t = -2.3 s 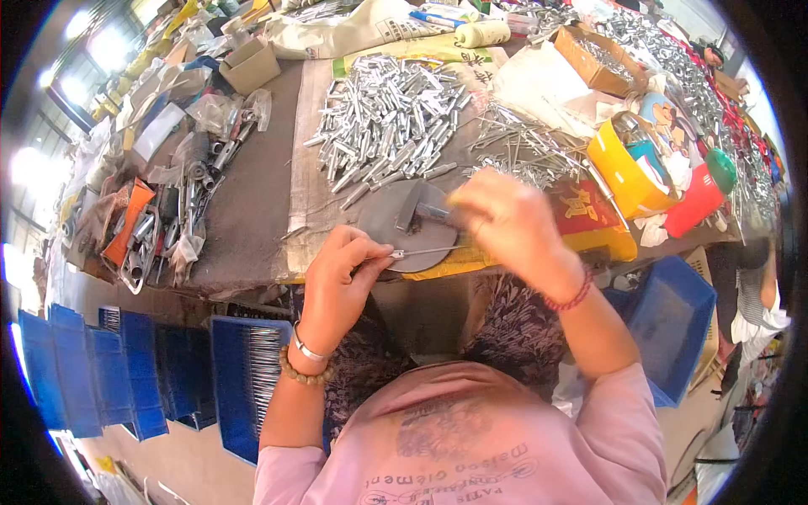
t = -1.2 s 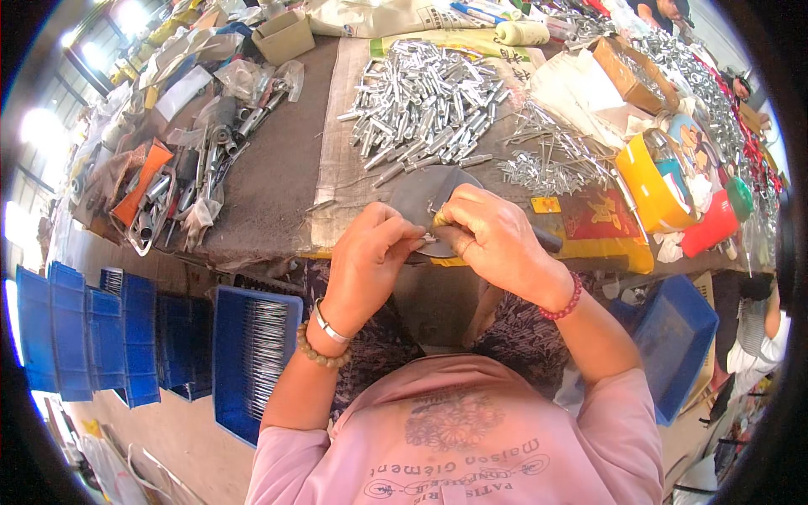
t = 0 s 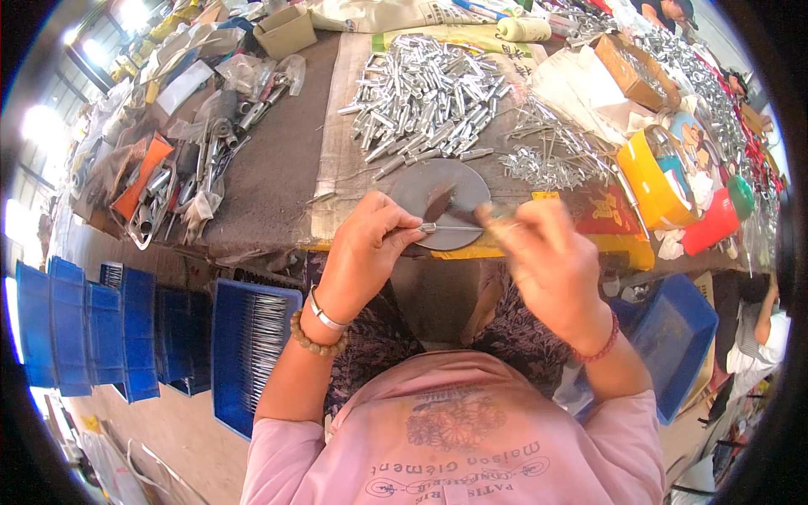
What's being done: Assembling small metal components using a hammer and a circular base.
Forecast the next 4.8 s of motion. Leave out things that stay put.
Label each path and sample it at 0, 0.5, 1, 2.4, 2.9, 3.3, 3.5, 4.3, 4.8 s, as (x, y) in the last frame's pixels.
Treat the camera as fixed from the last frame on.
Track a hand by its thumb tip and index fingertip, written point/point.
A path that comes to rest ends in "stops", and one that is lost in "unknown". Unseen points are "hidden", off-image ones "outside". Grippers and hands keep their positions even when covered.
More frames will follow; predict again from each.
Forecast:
hammer with dark handle: (472, 217) (472, 223) (473, 221) (476, 197) stops
silver metal piece with thin rod: (432, 227) (428, 225) (428, 227) (432, 239) (410, 253) (273, 319) (260, 376) hidden hidden
left hand: (414, 236)/(413, 225) (412, 234)/(411, 223) (413, 234)/(408, 223) (415, 242)/(418, 224) (409, 264)/(386, 227) (278, 323)/(260, 316) (262, 373)/(248, 371) (220, 339)/(219, 339) (382, 174)/(379, 161)
right hand: (511, 249)/(486, 214) (507, 249)/(488, 223) (505, 253)/(482, 222) (478, 266)/(483, 261) (435, 311)/(429, 299) (500, 238)/(492, 215) (500, 234)/(492, 212) (475, 252)/(464, 237) (492, 257)/(489, 241)

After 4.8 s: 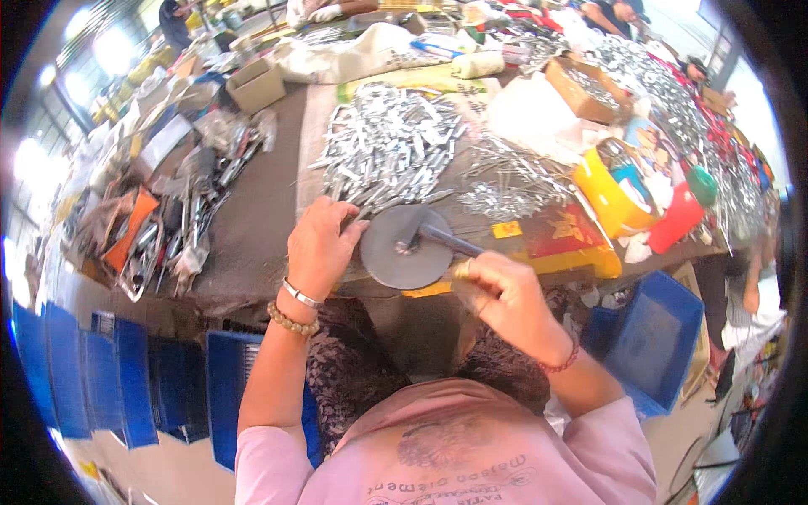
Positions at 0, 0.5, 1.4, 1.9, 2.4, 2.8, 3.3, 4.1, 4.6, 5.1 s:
hammer with dark handle: (446, 239) (446, 239) (446, 239) (446, 239) (446, 239) (446, 239) (446, 239) (446, 239) (442, 222) (428, 254)
silver cylindrical metal piece: hidden (370, 251) (390, 265) (390, 269) (390, 268) stops
left hand: (355, 222)/(352, 210) (364, 257)/(361, 248) (379, 272)/(380, 259) (377, 276)/(379, 263) (380, 279)/(381, 265) (382, 277)/(382, 266) stops
right hand: (462, 289)/(457, 276) (514, 183)/(503, 183) (449, 268)/(447, 270) (446, 267)/(441, 269) (481, 212)/(470, 206) (477, 210)/(476, 202) (419, 259)/(416, 256) (411, 266)/(407, 263) (472, 252)/(452, 226) (461, 286)/(425, 258)

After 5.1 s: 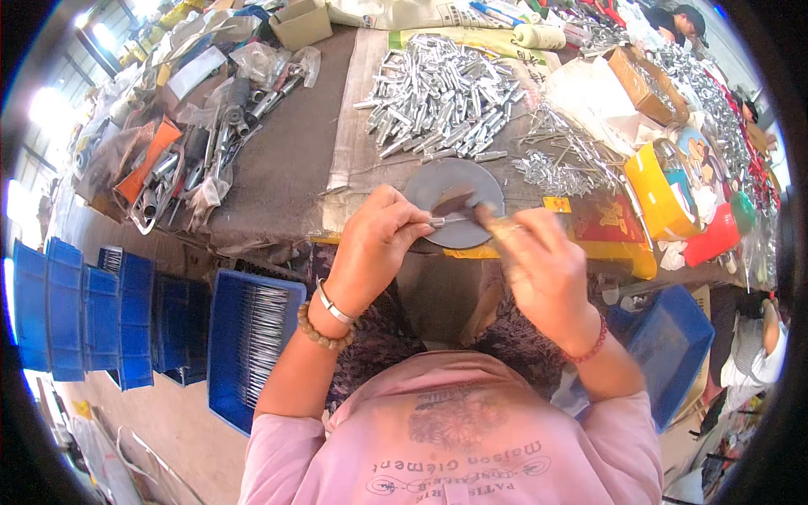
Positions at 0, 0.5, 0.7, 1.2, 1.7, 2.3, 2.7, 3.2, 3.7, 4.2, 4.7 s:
hammer with dark handle: (477, 212) (494, 196) (467, 215) (465, 215) (485, 200) (454, 207) (447, 204) (476, 200) (506, 199) (590, 144) (520, 155)
silver cylindrical metal piece: (436, 222) (433, 222) (433, 222) (435, 226) (436, 224) (436, 224) (434, 226) (436, 227) (440, 221) (437, 192) (438, 174)
thin metal rod: (460, 220) (474, 219) (473, 219) (470, 221) (467, 222) (461, 225) (456, 227) (474, 230) (472, 221) (477, 195) (476, 184)
left hand: (424, 230)/(422, 220) (422, 231)/(420, 219) (424, 229)/(422, 218) (423, 233)/(422, 222) (423, 231)/(422, 223) (425, 232)/(422, 221) (426, 233)/(423, 222) (423, 236)/(420, 226) (415, 236)/(436, 221) (422, 203)/(425, 188) (426, 181)/(421, 174)
right hand: (505, 253)/(474, 216) (522, 236)/(501, 197) (501, 251)/(475, 218) (513, 254)/(481, 219) (526, 246)/(501, 206) (520, 252)/(483, 223) (512, 252)/(478, 220) (526, 252)/(496, 213) (522, 249)/(518, 210) (567, 230)/(566, 179) (525, 234)/(518, 175)

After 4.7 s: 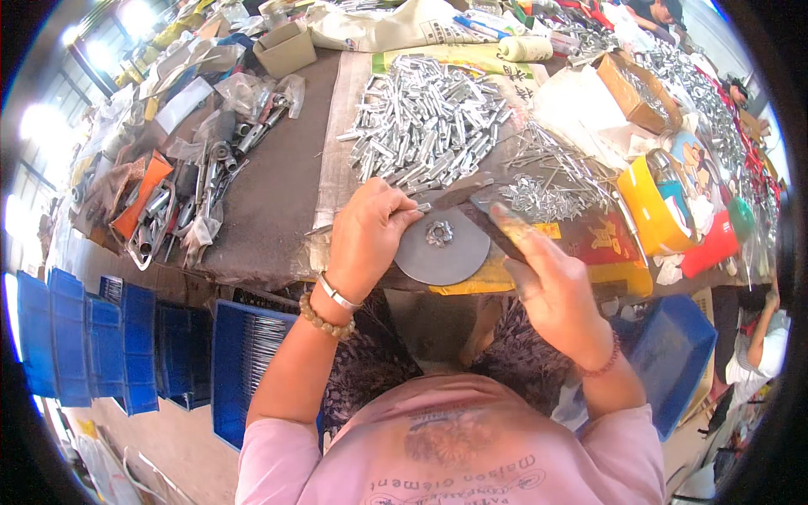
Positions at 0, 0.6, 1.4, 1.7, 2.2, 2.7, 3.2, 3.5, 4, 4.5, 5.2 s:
hammer with dark handle: (490, 211) (478, 179) (489, 158) (462, 198) (452, 208) (471, 180) (484, 189) (475, 204) (463, 206) stops
silver cylindrical metal piece: (423, 207) (423, 207) (426, 206) (427, 211) (422, 210) (425, 210) (424, 207) (426, 208) (416, 248) (408, 279) (303, 315)
thin metal rod: (461, 216) (458, 203) (457, 197) (451, 207) (454, 206) (458, 204) (458, 198) (454, 205) (449, 244) (433, 300) (334, 341)
left hand: (411, 215)/(405, 208) (414, 217)/(407, 208) (415, 217)/(407, 211) (417, 218)/(409, 213) (415, 216)/(408, 210) (413, 217)/(407, 210) (415, 215)/(407, 209) (414, 217)/(409, 210) (399, 255)/(400, 246) (388, 287)/(384, 263) (310, 326)/(294, 308)
right hand: (510, 269)/(499, 211) (510, 236)/(488, 187) (526, 220)/(501, 173) (504, 241)/(474, 206) (498, 250)/(464, 214) (505, 233)/(468, 187) (508, 234)/(488, 189) (509, 238)/(487, 189) (493, 233)/(488, 213) (451, 317)/(457, 314) (435, 336)/(426, 309)

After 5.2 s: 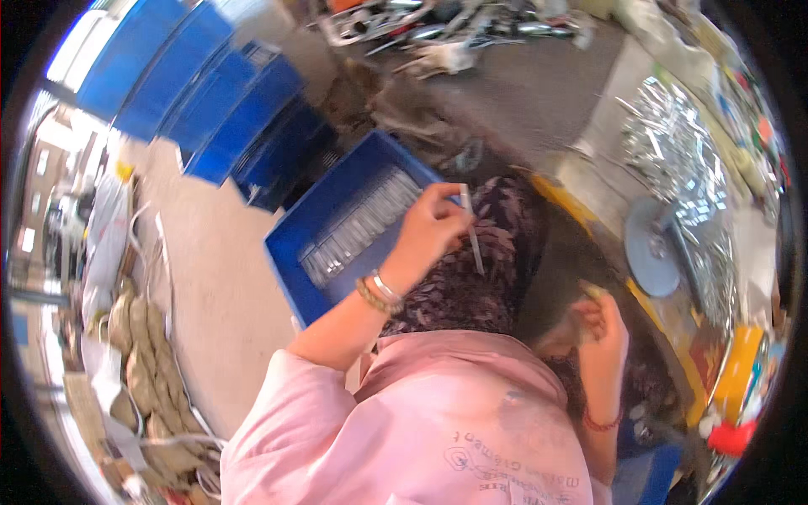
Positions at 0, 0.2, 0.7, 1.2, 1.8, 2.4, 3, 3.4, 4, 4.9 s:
silver cylindrical metal piece: (467, 205) (328, 218) (326, 243) hidden hidden hidden hidden hidden hidden hidden
left hand: (469, 218)/(460, 192) (333, 227)/(324, 214) (328, 239)/(321, 232) (383, 125)/(382, 126) (612, 155)/(610, 144) (615, 237)/(618, 227) (610, 242)/(620, 231) stops
right hand: (570, 315)/(583, 288) (563, 311)/(567, 290) (556, 316)/(555, 294) (559, 318)/(561, 298) (705, 311)/(711, 302) (706, 282)/(708, 273) (654, 291)/(654, 286) (653, 291)/(651, 286) (706, 279)/(706, 273) (660, 275)/(664, 260)

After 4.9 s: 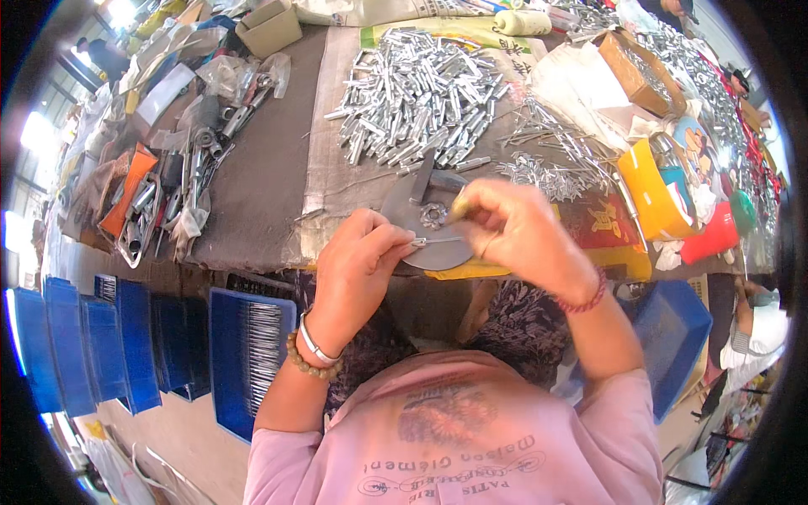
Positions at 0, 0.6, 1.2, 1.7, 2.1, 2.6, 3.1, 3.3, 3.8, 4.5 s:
hammer with dark handle: (452, 183) (452, 183) (461, 181) (482, 236) (497, 221) (462, 206) (474, 199) stops
silver cylindrical metal piece: (418, 241) (416, 241) (419, 239) (419, 239) (418, 240) (417, 244) (411, 247) (408, 256) (278, 290) (261, 386)
thin metal rod: (444, 240) (452, 237) (459, 235) (447, 238) (456, 238) (453, 241) (436, 286) (430, 297) (312, 318) hidden
left hand: (403, 247)/(405, 236) (407, 248)/(405, 239) (403, 248)/(406, 233) (404, 247)/(405, 234) (402, 248)/(402, 235) (402, 250)/(404, 239) (390, 270)/(382, 235) (400, 274)/(375, 232) (290, 303)/(269, 285) (259, 384)/(255, 383)
right hand: (466, 235)/(460, 219) (439, 240)/(436, 231) (494, 201)/(480, 178) (520, 270)/(496, 238) (515, 260)/(496, 226) (502, 235)/(480, 205) (445, 317)/(446, 298) (435, 326)/(432, 311) (443, 313)/(436, 287) (443, 312)/(431, 294)

